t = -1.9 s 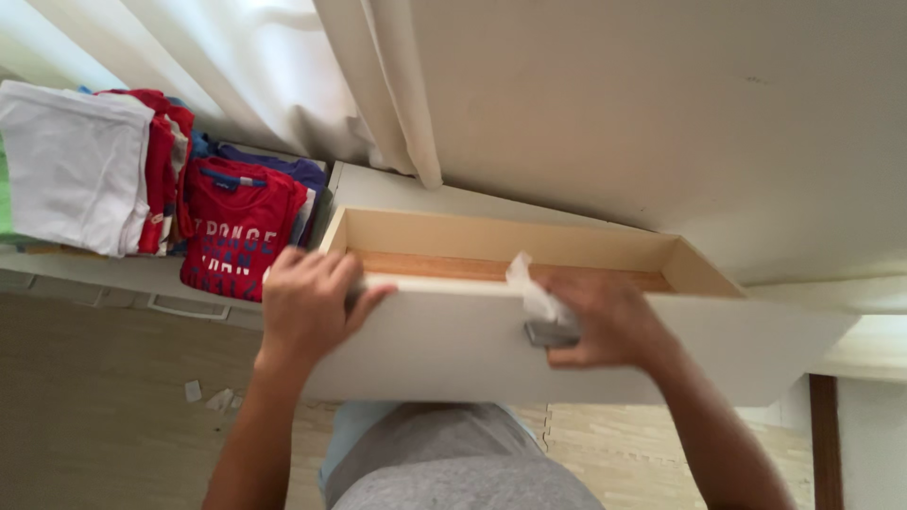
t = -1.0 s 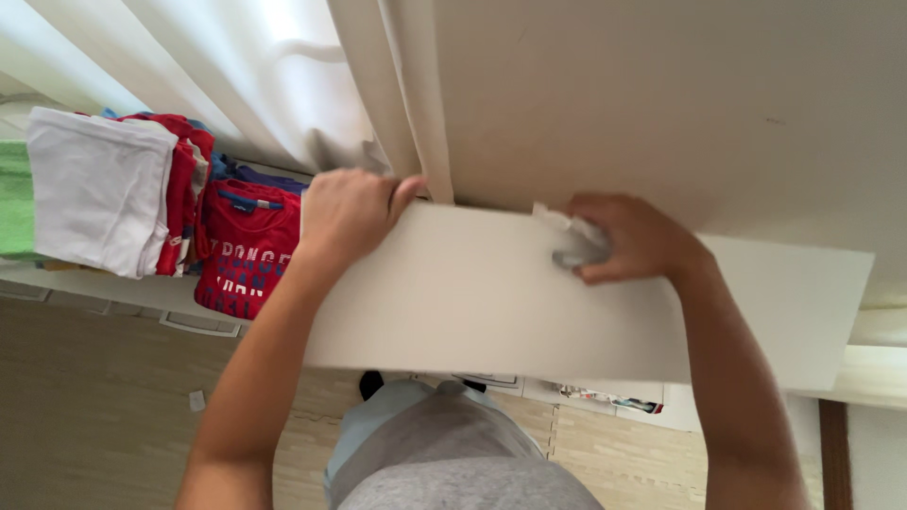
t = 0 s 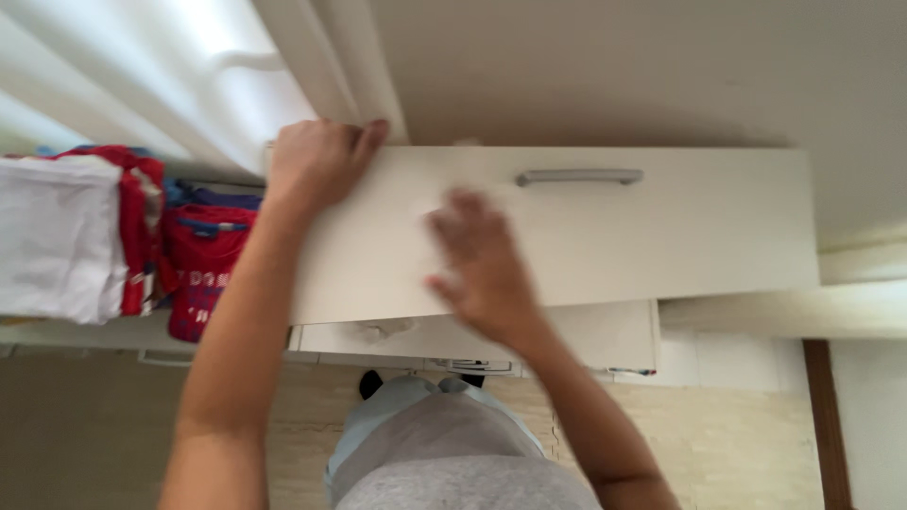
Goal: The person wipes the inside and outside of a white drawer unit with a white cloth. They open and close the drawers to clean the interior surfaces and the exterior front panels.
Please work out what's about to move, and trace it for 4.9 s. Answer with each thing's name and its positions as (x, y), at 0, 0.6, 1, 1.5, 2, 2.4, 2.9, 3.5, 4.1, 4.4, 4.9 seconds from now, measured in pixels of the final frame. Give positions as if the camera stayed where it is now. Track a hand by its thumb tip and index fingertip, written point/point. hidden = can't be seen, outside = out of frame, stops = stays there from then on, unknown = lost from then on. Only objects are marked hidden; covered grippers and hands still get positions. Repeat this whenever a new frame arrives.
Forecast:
white drawer with grey handle: (556, 231) (556, 245) (557, 242) (575, 208) (561, 199) (557, 202) (560, 226) stops
white wipe: (456, 205) (761, 273) (804, 289) (542, 275) (292, 275) (372, 262) (543, 287) (716, 306) (789, 293) (749, 281) (800, 283)
left hand: (385, 124)/(357, 159) (383, 134)/(356, 157) (357, 139)/(343, 142) (317, 207)/(275, 144) (302, 201)/(289, 153) (302, 202)/(293, 149) (294, 223)/(293, 177) (479, 272)/(464, 228) (471, 261)/(461, 222) stops
right hand: (431, 282)/(437, 218) (745, 287)/(758, 266) (787, 280)/(802, 273) (522, 297)/(536, 273) (296, 281)/(303, 275) (377, 263)/(381, 250) (554, 285)/(559, 285) (719, 306)/(726, 292) (782, 293)/(794, 288) (730, 295)/(735, 297) (778, 286)/(782, 279)

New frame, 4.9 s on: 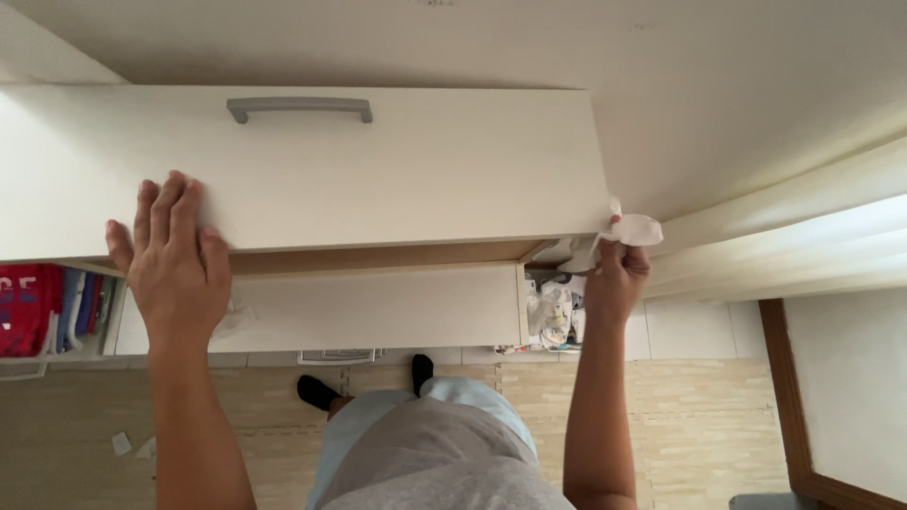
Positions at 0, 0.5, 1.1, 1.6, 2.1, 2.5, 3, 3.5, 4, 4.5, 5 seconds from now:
white wipe: (628, 231) (613, 230) (456, 216) (157, 204) outside (160, 231) (481, 236) (596, 214) (603, 208) (483, 190) (73, 180)
left hand: (203, 229)/(195, 188) (196, 226)/(188, 185) (210, 227)/(183, 176) outside outside (56, 295)/(25, 262) (252, 242)/(239, 216) (247, 217)/(228, 179) (253, 212)/(226, 174) (283, 258)/(258, 207) outside
right hand: (608, 237)/(610, 229) (602, 235)/(606, 228) (467, 246)/(445, 238) (181, 241)/(148, 227) outside (194, 261)/(153, 249) (493, 254)/(472, 251) (607, 251)/(584, 237) (601, 241)/(598, 231) (471, 227)/(470, 204) (90, 222)/(39, 182)

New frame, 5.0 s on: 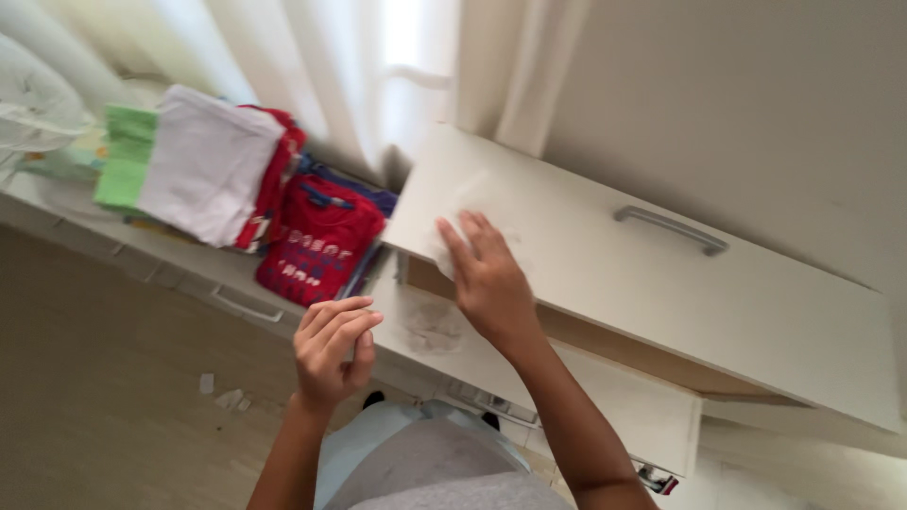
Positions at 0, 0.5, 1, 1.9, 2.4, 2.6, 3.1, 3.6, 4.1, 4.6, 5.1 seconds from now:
white wipe: (471, 227) (460, 132) (429, 239) (718, 370) (839, 396) (793, 364) (610, 260) (428, 209) (578, 285) (572, 309) (506, 371)
crumpled white wipe: (431, 326) (431, 326) (431, 326) (431, 326) (431, 326) (431, 326) (431, 326) (431, 326) (431, 326) (434, 353) (367, 318)
left hand: (369, 323)/(377, 316) (340, 296)/(346, 291) (349, 278)/(357, 275) (530, 340)/(539, 340) (591, 296)/(586, 247) (596, 296)/(588, 241) (442, 257)/(426, 213) (325, 252)/(337, 237) (380, 294)/(382, 286) (418, 364)/(433, 351) (361, 331)/(366, 321)
right hand: (462, 258)/(449, 221) (455, 171)/(453, 137) (431, 273)/(417, 249) (704, 390)/(705, 389) (808, 406)/(806, 391) (752, 376)/(763, 354) (558, 288)/(580, 251) (381, 253)/(398, 208) (558, 309)/(561, 295) (552, 326)/(553, 318) (469, 384)/(491, 363)

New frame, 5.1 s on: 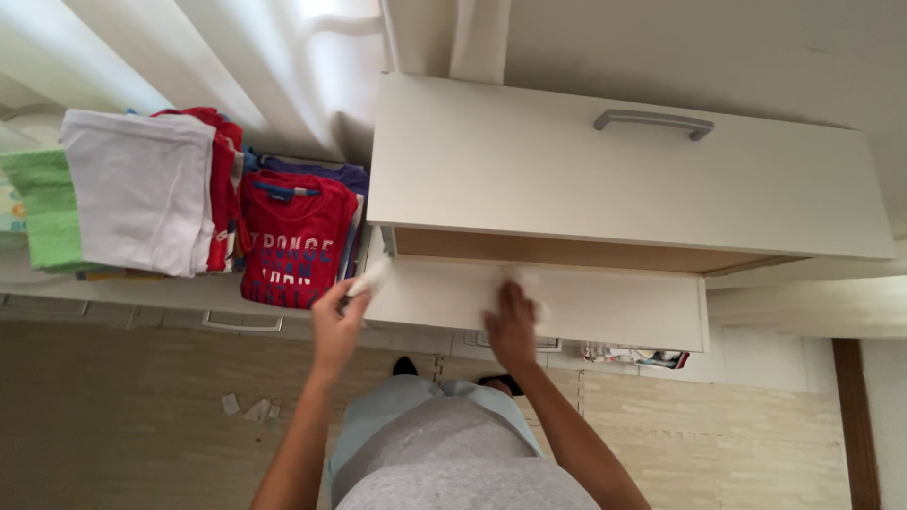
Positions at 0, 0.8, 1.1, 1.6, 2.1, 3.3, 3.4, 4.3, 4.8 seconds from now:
white drawer with grey handle: (631, 177) (631, 177) (631, 177) (631, 177) (626, 191) (635, 199) (637, 201) (614, 195) (616, 193)
white wipe: (519, 290) (467, 289) (629, 323) (639, 184) (713, 180) (894, 176) (842, 149) (641, 151) (685, 136)
crumpled white wipe: (368, 279) (400, 261) (445, 236) (567, 160) (612, 94) (678, 116) (677, 117) (664, 110) (665, 105)
left hand: (366, 293)/(368, 281) (379, 277)/(374, 264) (412, 248)/(405, 233) (504, 182)/(512, 151) (566, 108)/(566, 92) (643, 122)/(617, 143) (643, 123)/(616, 142) (644, 109)/(614, 125) (642, 108)/(619, 121)
right hand: (486, 312)/(502, 286) (460, 319)/(445, 304) (633, 320)/(632, 311) (616, 216)/(615, 193) (659, 203)/(683, 166) (857, 189)/(866, 159) (824, 181)/(823, 153) (643, 153)/(642, 136) (683, 157)/(686, 136)

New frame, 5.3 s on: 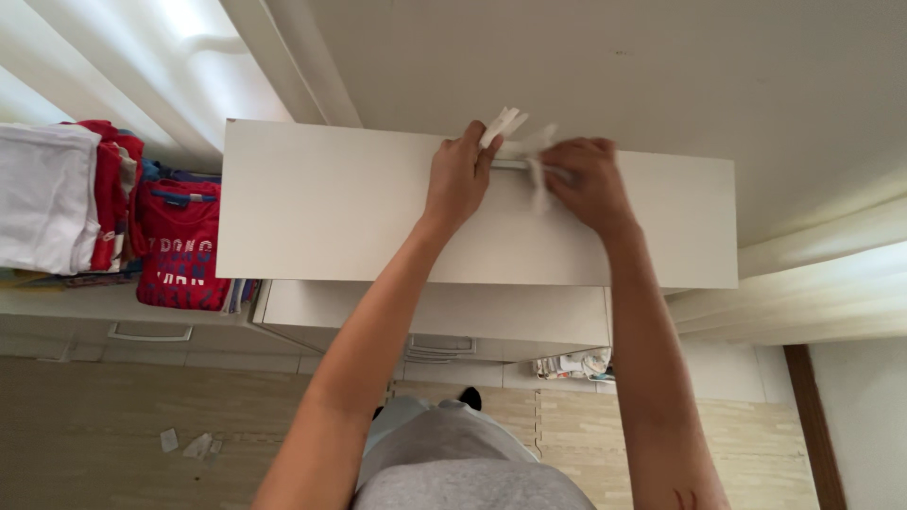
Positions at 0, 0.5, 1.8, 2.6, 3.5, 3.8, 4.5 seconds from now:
white wipe: (539, 163) (536, 156) (540, 156) (518, 175) (442, 167) (562, 123) (566, 172)
crumpled white wipe: (502, 126) (486, 121) (441, 124) (445, 127) (443, 125) (440, 126) (463, 133)
left hand: (497, 135)/(484, 147) (466, 142)/(465, 121) (435, 123)/(426, 130) (438, 127)/(430, 129) (437, 128)/(429, 131) (435, 126)/(425, 132) (454, 139)/(457, 128)
right hand: (544, 176)/(540, 157) (547, 173)/(542, 154) (546, 168)/(544, 156) (462, 153)/(460, 147) (457, 151)/(464, 152) (594, 94)/(579, 105) (582, 163)/(580, 151)

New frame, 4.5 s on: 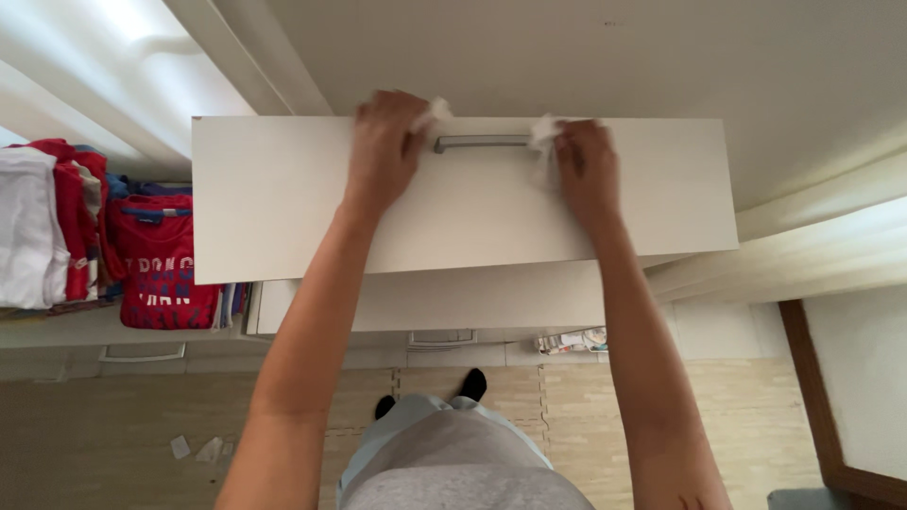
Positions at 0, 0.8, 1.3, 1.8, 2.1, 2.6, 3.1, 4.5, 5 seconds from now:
white wipe: (547, 147) (534, 152) (482, 144) (552, 138) (711, 141) (739, 153) (642, 109) (423, 147) (462, 157)
crumpled white wipe: (434, 118) (454, 135) (453, 133) (451, 139) (445, 139) (445, 137) (432, 138) (406, 116) (395, 115)
left hand: (425, 124)/(426, 113) (450, 145)/(445, 135) (443, 154)/(445, 137) (449, 145)/(443, 143) (445, 142)/(442, 141) (443, 142)/(438, 142) (428, 142)/(426, 136) (402, 126)/(399, 121) (389, 122)/(387, 114)
right hand: (562, 137)/(559, 125) (542, 150)/(547, 138) (503, 150)/(489, 136) (564, 163)/(550, 137) (698, 146)/(707, 121) (689, 169)/(726, 138) (629, 129)/(635, 102) (447, 153)/(431, 141) (482, 144)/(465, 138)

